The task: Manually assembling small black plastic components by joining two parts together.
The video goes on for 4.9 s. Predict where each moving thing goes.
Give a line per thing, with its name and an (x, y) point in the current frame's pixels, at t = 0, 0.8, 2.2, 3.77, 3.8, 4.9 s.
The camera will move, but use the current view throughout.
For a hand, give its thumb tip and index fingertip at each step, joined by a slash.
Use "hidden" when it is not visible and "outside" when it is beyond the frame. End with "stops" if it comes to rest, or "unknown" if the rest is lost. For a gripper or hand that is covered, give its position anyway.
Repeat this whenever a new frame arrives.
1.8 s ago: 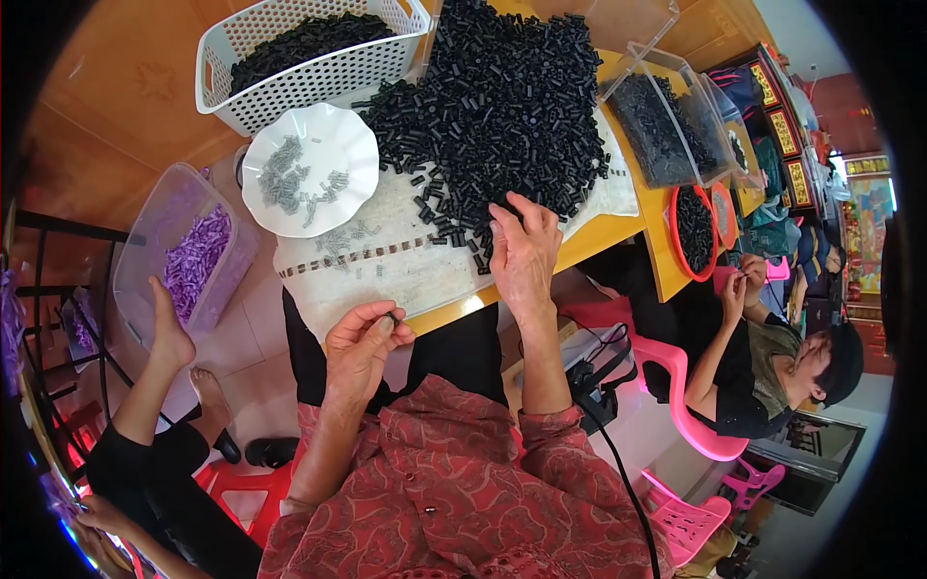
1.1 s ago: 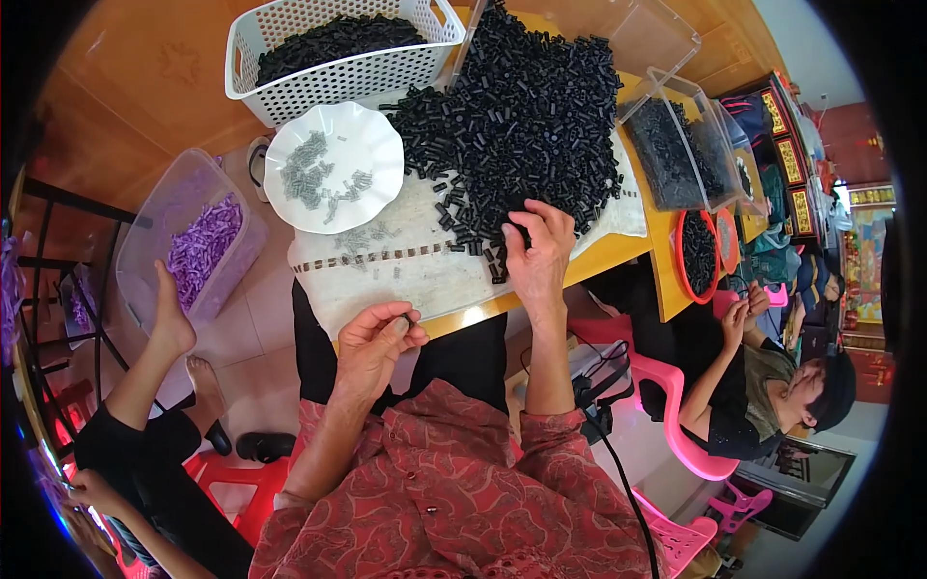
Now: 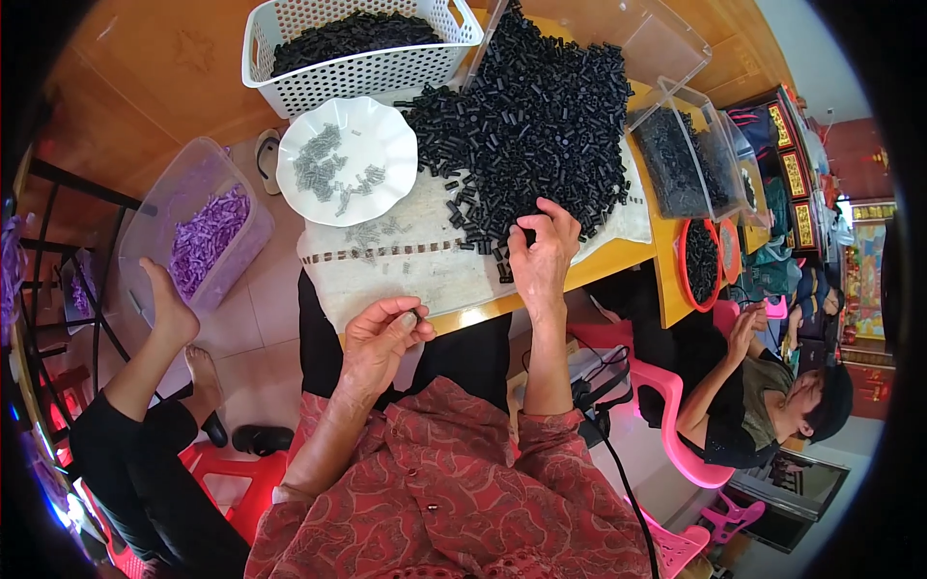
black plastic barrel: (416, 314) (402, 308) (383, 305) (380, 304) (380, 304) (382, 315)
small black plastic insert: hidden (446, 300) (402, 315) (389, 318) stops
left hand: (406, 317)/(414, 301) (389, 312)/(399, 291) (369, 313)/(371, 289) (366, 311)/(370, 287) (366, 311)/(371, 287) (373, 321)/(374, 301)
right hand: (521, 232)/(525, 222) (450, 312)/(450, 296) (407, 324)/(409, 313) (392, 325)/(402, 315) stops

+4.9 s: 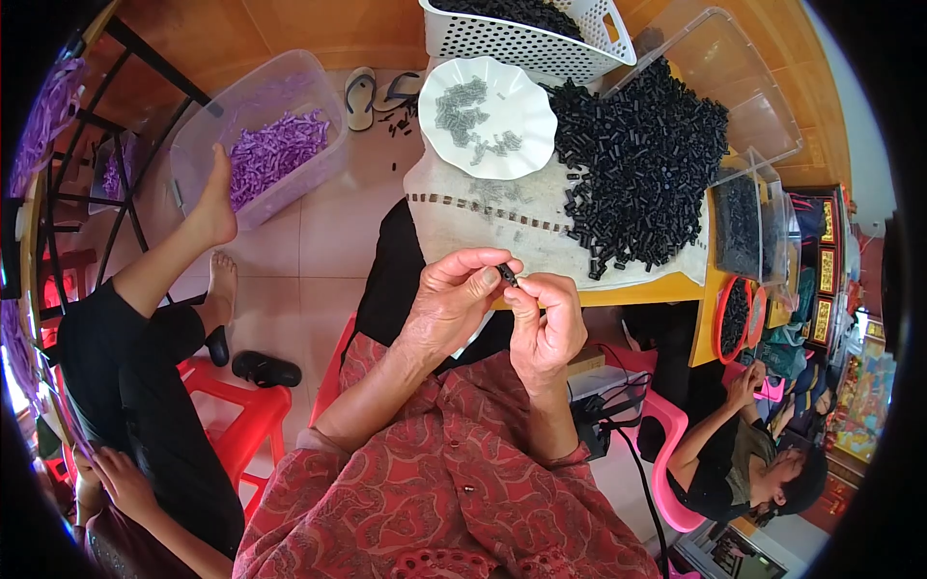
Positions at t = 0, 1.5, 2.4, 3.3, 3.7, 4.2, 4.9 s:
black plastic barrel: (504, 271) (508, 278) (509, 275) (515, 293) (509, 284) hidden hidden
small black plastic insert: (511, 281) (511, 288) hidden (514, 303) hidden hidden hidden
left hand: (491, 274)/(502, 255) (495, 276)/(505, 244) (491, 273)/(505, 250) (500, 291)/(512, 252) (498, 279)/(509, 247) (490, 71)/(494, 69) (501, 214)/(501, 207)
right hand: (510, 285)/(527, 282) (504, 290)/(526, 262) (500, 284)/(522, 279) (500, 309)/(529, 278) (503, 301)/(529, 269) (510, 291)/(525, 269) (517, 296)/(526, 281)

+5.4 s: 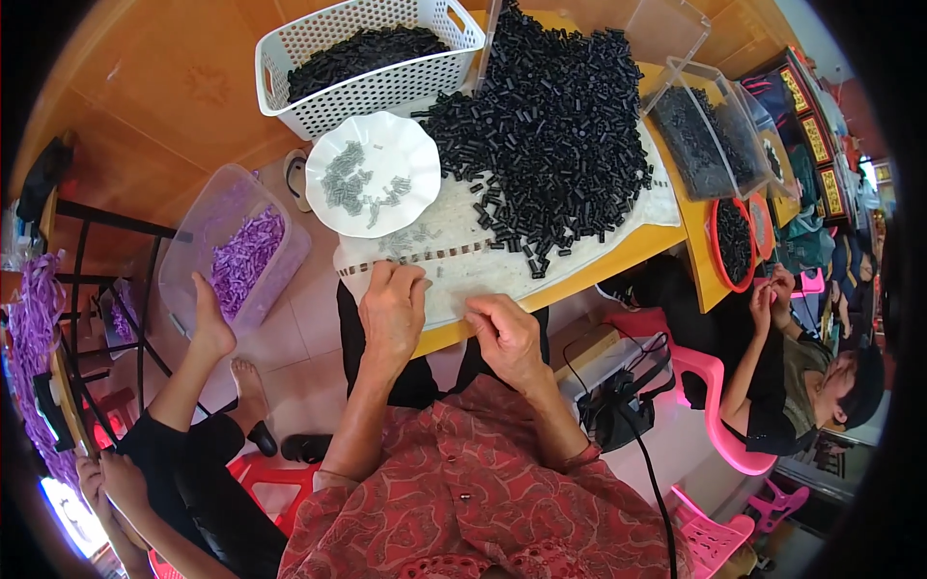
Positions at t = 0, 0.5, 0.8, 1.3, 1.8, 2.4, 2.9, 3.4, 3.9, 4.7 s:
black plastic barrel: hidden hidden hidden (462, 296) (407, 302) (407, 309) (406, 307) (407, 303) (402, 302) (425, 316)
left hand: (423, 283)/(419, 277) (425, 291)/(422, 284) (439, 304)/(435, 295) (449, 307)/(455, 289) (394, 305)/(403, 289) (403, 321)/(401, 295) (398, 317)/(402, 301) (396, 311)/(402, 296) (390, 311)/(396, 295) (416, 318)/(423, 305)
right hand: (473, 315)/(474, 304) (516, 255)/(523, 246) (518, 259)/(523, 254) (472, 304)/(475, 297) (442, 283)/(436, 271) (434, 284)/(437, 279) (436, 286)/(437, 282) (440, 284)/(438, 278) (436, 283)/(431, 276) (433, 315)/(437, 308)

